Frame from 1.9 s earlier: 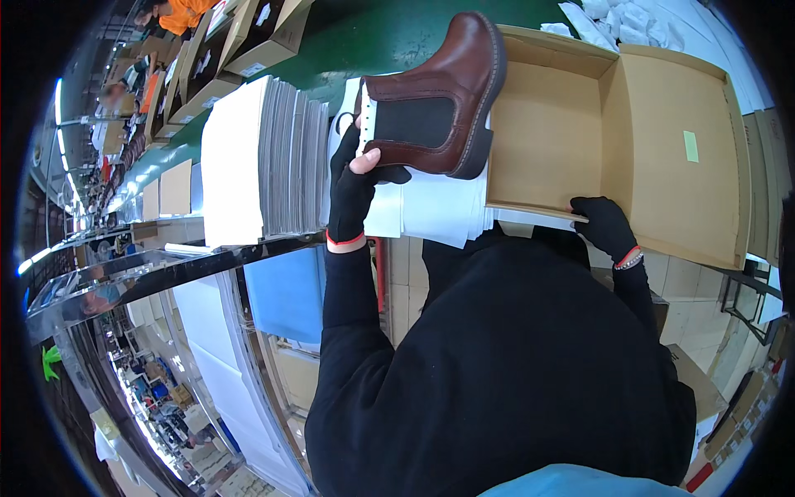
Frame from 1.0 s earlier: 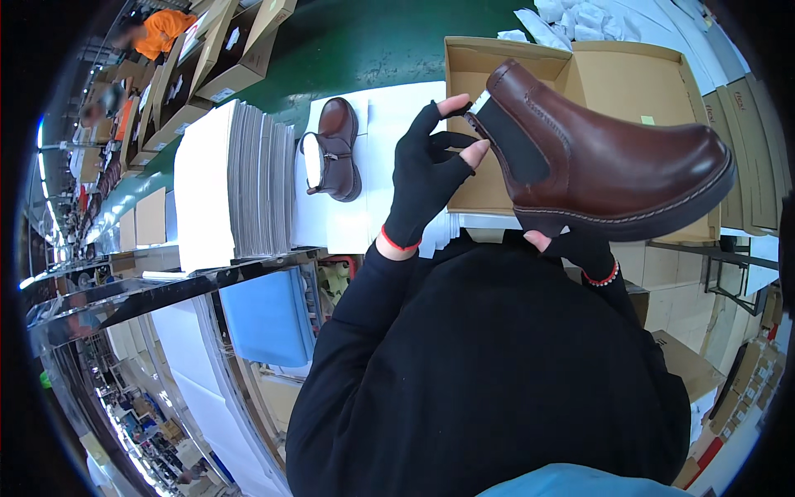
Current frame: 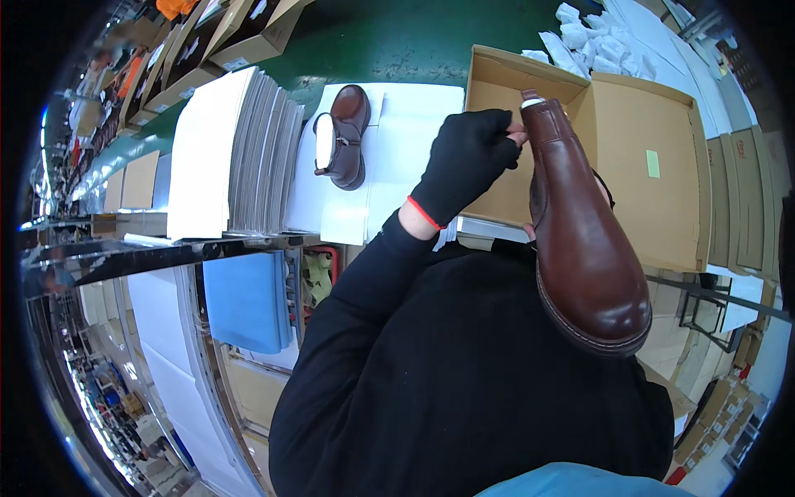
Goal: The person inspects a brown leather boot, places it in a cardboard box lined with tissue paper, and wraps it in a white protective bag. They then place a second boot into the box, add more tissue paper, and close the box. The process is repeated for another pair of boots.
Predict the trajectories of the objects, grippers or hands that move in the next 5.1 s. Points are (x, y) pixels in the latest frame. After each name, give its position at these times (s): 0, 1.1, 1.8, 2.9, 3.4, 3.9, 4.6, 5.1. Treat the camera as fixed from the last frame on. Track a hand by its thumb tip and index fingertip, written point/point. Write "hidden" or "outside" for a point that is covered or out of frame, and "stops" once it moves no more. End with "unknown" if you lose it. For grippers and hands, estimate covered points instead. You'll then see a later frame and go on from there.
brown leather ankle boot: (581, 236) (615, 190) (626, 194) (603, 186) (606, 217) (524, 220) (520, 219) (561, 209)
left hand: (520, 138)/(517, 131) (467, 110)/(484, 123) (397, 192)/(391, 214) (422, 208)/(403, 201) (489, 203)/(472, 107) (467, 162)/(480, 123) (452, 168)/(456, 131) (478, 159)/(469, 119)
right hand: (535, 218)/(555, 185) (547, 238)/(574, 197) (560, 240)/(611, 195) (598, 260)/(601, 200) (543, 251)/(556, 203) (566, 216)/(562, 191) (570, 214)/(581, 193) (560, 222)/(594, 178)

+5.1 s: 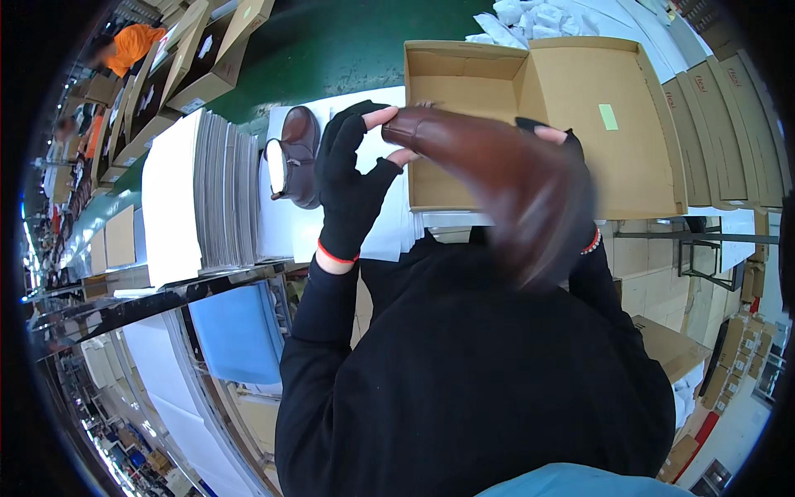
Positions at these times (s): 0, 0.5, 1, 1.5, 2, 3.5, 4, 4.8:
brown leather ankle boot: (509, 180) (494, 138) (550, 146) (512, 156) (502, 148) (365, 126) (328, 159) (328, 159)
left hand: (412, 151)/(392, 114) (443, 137)/(437, 107) (502, 158)/(481, 87) (435, 133)/(437, 132) (433, 131)/(435, 127) (320, 159)/(309, 121) (196, 231)/(206, 230) (149, 315)/(150, 296)
right hand: (517, 194)/(540, 142) (529, 184)/(549, 128) (517, 210)/(503, 176) (525, 198)/(502, 171) (530, 191)/(503, 173) (486, 234)/(476, 174) (503, 218)/(489, 196) (501, 195)/(484, 174)

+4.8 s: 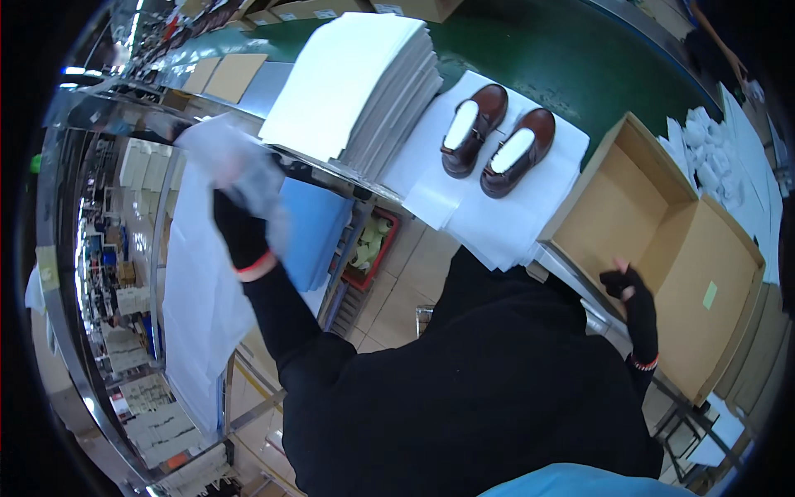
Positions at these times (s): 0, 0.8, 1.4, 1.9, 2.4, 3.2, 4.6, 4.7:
brown leather ankle boot: (473, 130) (473, 130) (473, 130) (473, 130) (473, 130) (473, 130) (410, 94) (408, 87)
large translucent tissue paper sheet: (224, 236) (522, 185) (669, 212) (650, 217) (614, 225) (643, 246) (618, 230) (620, 226)
left hand: (244, 173)/(255, 154) (597, 349)/(630, 327) (532, 125)/(523, 74) (537, 73)/(544, 69) (580, 147)/(584, 120) (573, 239)/(571, 216) (370, 80)/(376, 79) (339, 67)/(358, 60)
right hand: (619, 286)/(613, 257) (672, 272)/(682, 248) (755, 341)/(755, 338) (756, 377)/(756, 375) (748, 356)/(756, 355) (639, 159)/(647, 150) (601, 261)/(624, 204) (604, 255)/(628, 204)

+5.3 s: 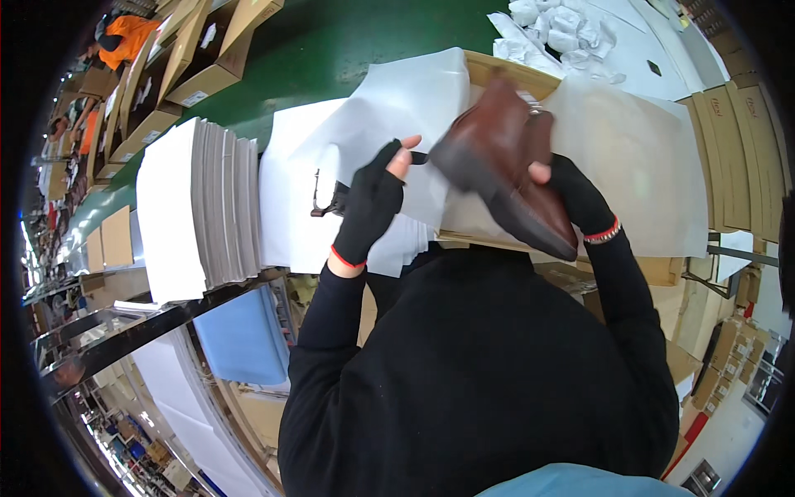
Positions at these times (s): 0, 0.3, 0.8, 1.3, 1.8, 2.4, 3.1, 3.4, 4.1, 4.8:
brown leather ankle boot: (503, 162) (512, 135) (496, 135) stops
large translucent tissue paper sheet: (547, 155) (545, 181) (544, 180) (546, 165) (567, 185) stops
crumpled white wrapping paper: (522, 41) (522, 41) (522, 41) (525, 51) (524, 25) (386, 143) (432, 150) (429, 152) (342, 234) (549, 188)
left hand: (408, 155)/(417, 144) (457, 208)/(458, 158) (455, 209)/(451, 166) (448, 213)/(442, 181) (447, 207)/(435, 171) (439, 219)/(412, 178) (397, 207)/(398, 171) (401, 231)/(393, 172) (276, 213)/(304, 174) (407, 206)/(402, 183)
right hand: (532, 162)/(512, 154) (530, 123)/(514, 121) (532, 93)/(547, 97) (538, 75)/(541, 65) (537, 27)/(544, 15) (462, 271)/(455, 175) (452, 273)/(439, 177) (450, 241)/(455, 155) (449, 312)/(420, 231) (533, 166)/(576, 122)

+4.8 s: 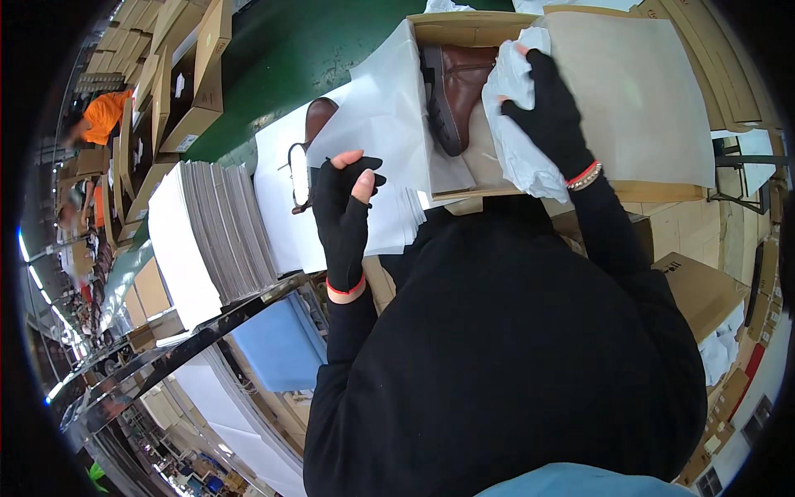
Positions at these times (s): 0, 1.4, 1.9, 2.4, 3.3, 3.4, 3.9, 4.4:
brown leather ankle boot: (457, 89) (363, 80) (388, 83) (404, 97) (426, 121) (427, 113) (446, 91) (466, 127)
crumpled white wrapping paper: (522, 118) (537, 159) stops
left hand: (369, 173)/(360, 154) (381, 190)/(344, 111) (436, 221)/(402, 147) (444, 240)/(425, 168) (455, 263)/(437, 189) (459, 261)/(436, 188) (466, 247)/(449, 169) (479, 275)/(462, 190)
right hand: (500, 102)/(526, 43) (510, 41)/outside (521, 71)/outside (566, 12)/outside (645, 44)/outside (651, 35)/outside (576, 90)/outside (690, 85)/outside

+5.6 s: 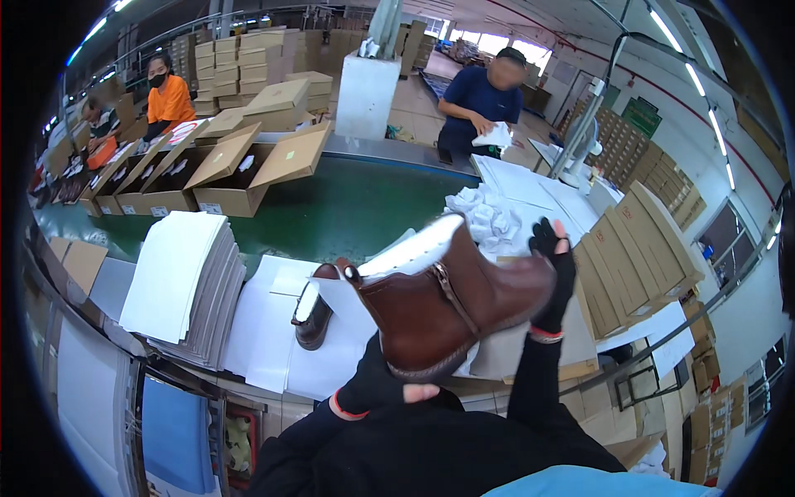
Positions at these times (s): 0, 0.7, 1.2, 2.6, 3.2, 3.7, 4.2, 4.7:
brown leather ankle boot: (441, 298) (416, 278) (441, 318) (317, 279) (328, 290) (411, 294) (456, 290) (433, 289)
crumpled white wrapping paper: (472, 340) (472, 340) hidden (457, 318) (445, 320) (499, 318) (512, 333) (491, 331)
left hand: (433, 388)/(419, 312) (415, 366)/(386, 284) (379, 360)/(398, 298) (288, 337)/(305, 333) (296, 354)/(313, 342) (403, 341)/(385, 301) (435, 330)/(432, 290) (420, 322)/(415, 288)
right hand: (561, 243)/(552, 223) (584, 311)/(609, 264) (519, 348)/(485, 279) (462, 300)/(494, 286) (442, 320)/(475, 302) (513, 294)/(502, 291) (528, 305)/(518, 299) (520, 311)/(510, 300)

